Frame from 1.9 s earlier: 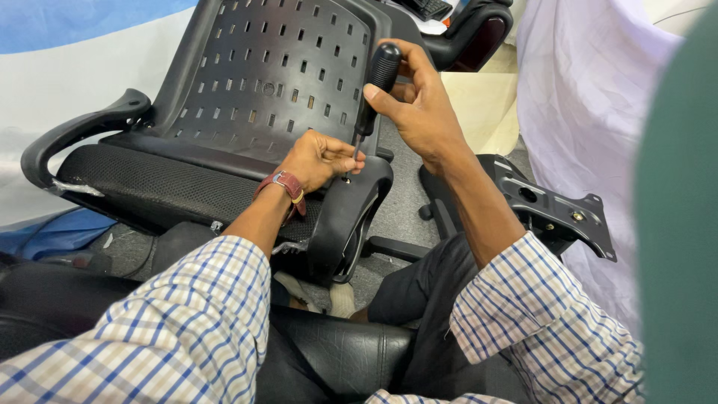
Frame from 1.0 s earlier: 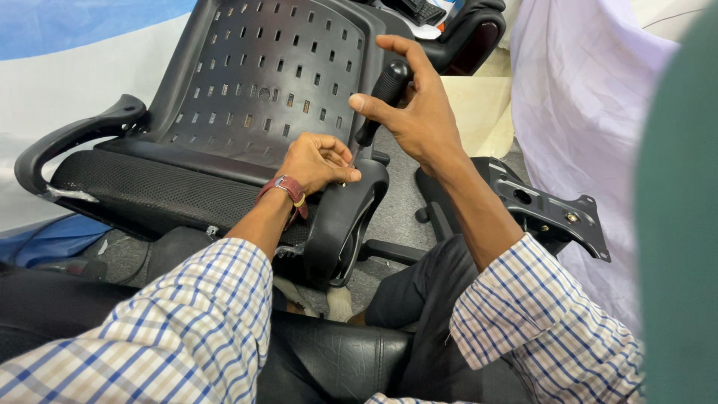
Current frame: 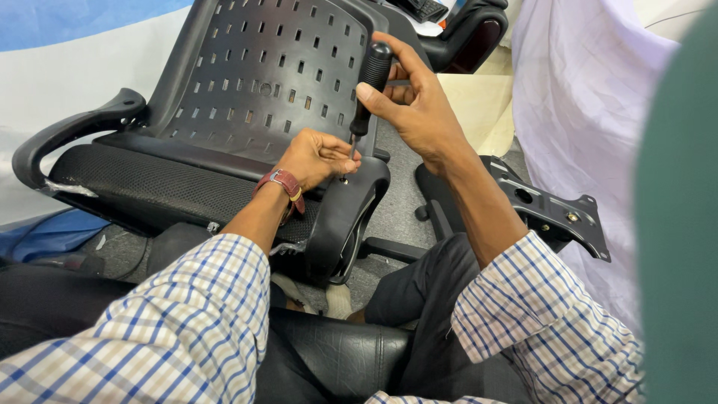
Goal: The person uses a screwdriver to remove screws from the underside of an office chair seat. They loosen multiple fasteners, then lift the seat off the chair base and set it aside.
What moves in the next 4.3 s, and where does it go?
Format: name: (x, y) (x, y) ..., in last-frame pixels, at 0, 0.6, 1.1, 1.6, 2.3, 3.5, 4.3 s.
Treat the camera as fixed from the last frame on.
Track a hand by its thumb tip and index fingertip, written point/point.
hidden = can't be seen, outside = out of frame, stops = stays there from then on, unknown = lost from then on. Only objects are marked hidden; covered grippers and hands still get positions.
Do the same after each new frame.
black-handled screwdriver: (365, 107) (376, 112) (371, 109) (371, 107) (372, 106) (393, 111) (386, 115)
right hand: (360, 95)/(375, 40) (361, 97)/(379, 43) (368, 89)/(379, 46) (371, 88)/(383, 47) (376, 92)/(390, 48) (387, 93)/(407, 59) (377, 102)/(390, 67)

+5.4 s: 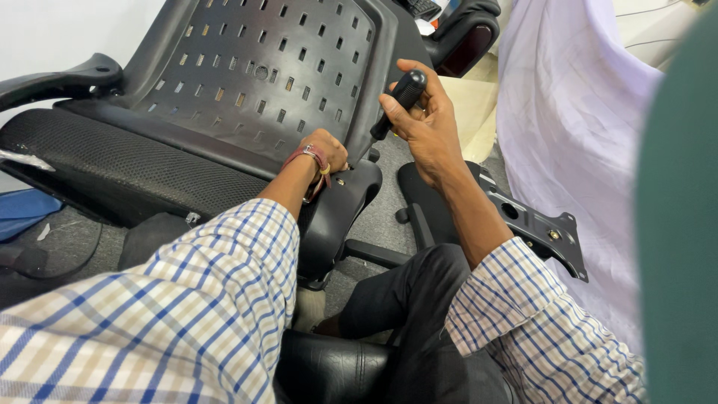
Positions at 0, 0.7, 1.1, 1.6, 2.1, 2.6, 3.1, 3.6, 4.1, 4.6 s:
left hand: (346, 165)/(335, 160) (344, 169)/(354, 159) (360, 154)/(367, 148) (363, 150)/(370, 145) (366, 148)/(370, 145) (362, 153)/(367, 150) (362, 157)/(366, 156) stops
right hand: (382, 104)/(398, 67) (374, 106)/(388, 72) (377, 101)/(390, 69) (377, 103)/(382, 69) (375, 102)/(388, 87) (357, 95)/(398, 115) (367, 100)/(398, 114) (369, 98)/(397, 101) (369, 74)/(418, 102) (377, 99)/(383, 82)

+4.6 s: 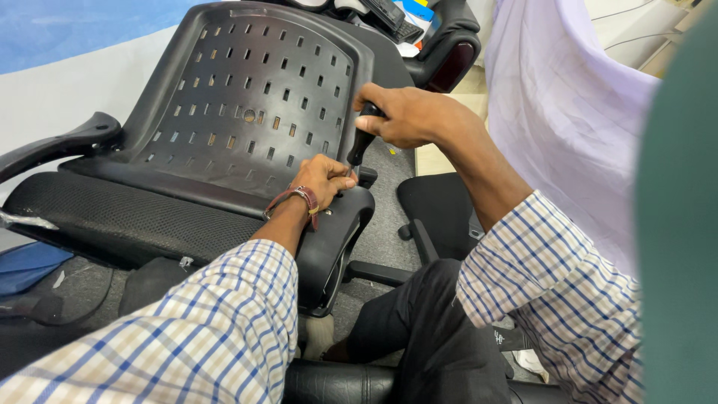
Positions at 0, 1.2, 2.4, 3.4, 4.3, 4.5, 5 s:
right hand: (359, 126)/(363, 108) (359, 86)/(393, 110) (354, 108)/(390, 109) (370, 120)/(382, 103) (364, 112)/(384, 110) (368, 135)/(363, 116) (355, 106)/(386, 103)

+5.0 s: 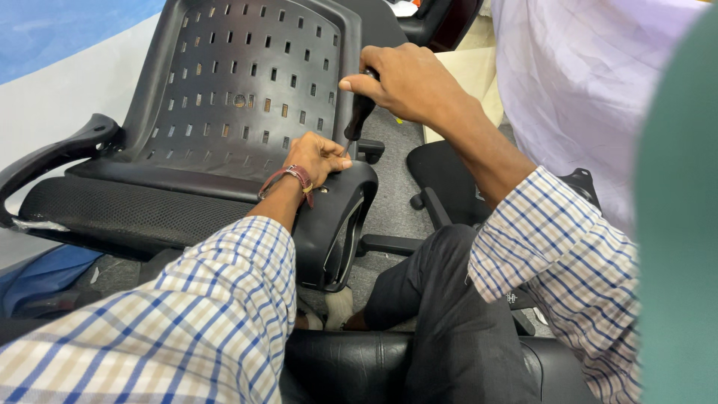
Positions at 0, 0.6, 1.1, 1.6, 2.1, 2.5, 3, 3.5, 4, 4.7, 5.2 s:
black-handled screwdriver: (359, 114) (355, 114) (352, 120) (355, 119) (355, 122) (351, 120) (349, 110) (349, 111) (355, 113) (340, 105) (341, 112)
left hand: (348, 163)/(346, 159) (344, 157)/(346, 152) (344, 162)/(344, 157) (346, 163)/(346, 157) (348, 164)/(348, 161) (348, 162)/(347, 158) (347, 153)/(346, 148) (350, 154)/(352, 151) (348, 157)/(346, 151) (343, 154)/(342, 146) (345, 153)/(350, 143)
right hand: (340, 83)/(374, 76) (343, 93)/(382, 78) (366, 105)/(348, 96) (345, 99)/(367, 81) (355, 114)/(340, 91) (344, 100)/(352, 90) (342, 69)/(377, 66) (354, 90)/(345, 69) (337, 80)/(394, 82) (320, 91)/(372, 89) (338, 102)/(332, 84)

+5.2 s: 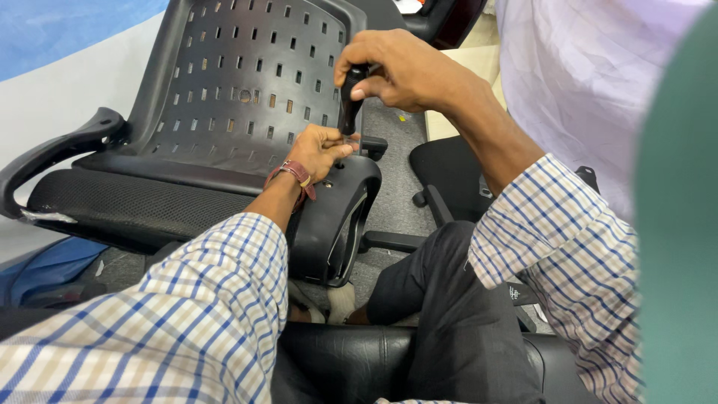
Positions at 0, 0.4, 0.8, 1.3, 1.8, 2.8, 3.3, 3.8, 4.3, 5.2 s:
black-handled screwdriver: (349, 108) (360, 101) (353, 101) (356, 100) (354, 94) (373, 113) (368, 94) (373, 97) (384, 106) (373, 94)
left hand: (351, 149)/(357, 140) (355, 156)/(343, 145) (359, 137)/(363, 119) (357, 141)/(355, 125) (362, 124)/(357, 112) (367, 130)/(369, 113) (366, 136)/(359, 109) (369, 140)/(360, 126) (380, 127)/(376, 105) (368, 133)/(357, 109)
right hand: (347, 97)/(342, 79) (337, 78)/(365, 41) (354, 84)/(356, 49) (346, 74)/(359, 45) (333, 75)/(350, 31) (369, 35)/(367, 51) (342, 48)/(366, 48) (354, 45)/(377, 46) (378, 27)/(379, 47) (351, 32)/(368, 44)

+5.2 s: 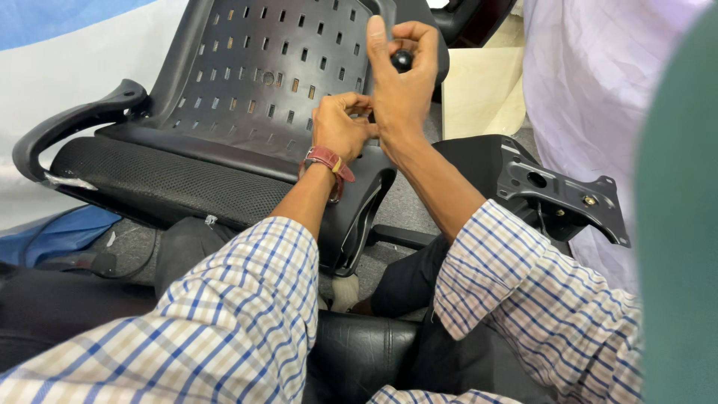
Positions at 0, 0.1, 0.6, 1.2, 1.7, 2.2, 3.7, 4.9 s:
black-handled screwdriver: (392, 88) (376, 108) (386, 91) (391, 109) (392, 109) (387, 110) (393, 90) (384, 105)
left hand: (382, 127)/(373, 102) (384, 138)/(362, 121) (383, 132)/(370, 112) (383, 139)/(371, 119) (385, 142)/(369, 124) (392, 142)/(370, 121) (374, 143)/(371, 137) (381, 151)/(370, 147)
right hand: (376, 21)/(391, 36) (371, 32)/(385, 45) (377, 37)/(389, 42) (411, 18)/(400, 48) (414, 19)/(399, 45) (403, 23)/(397, 60) (377, 38)/(399, 48) (396, 9)/(383, 32)

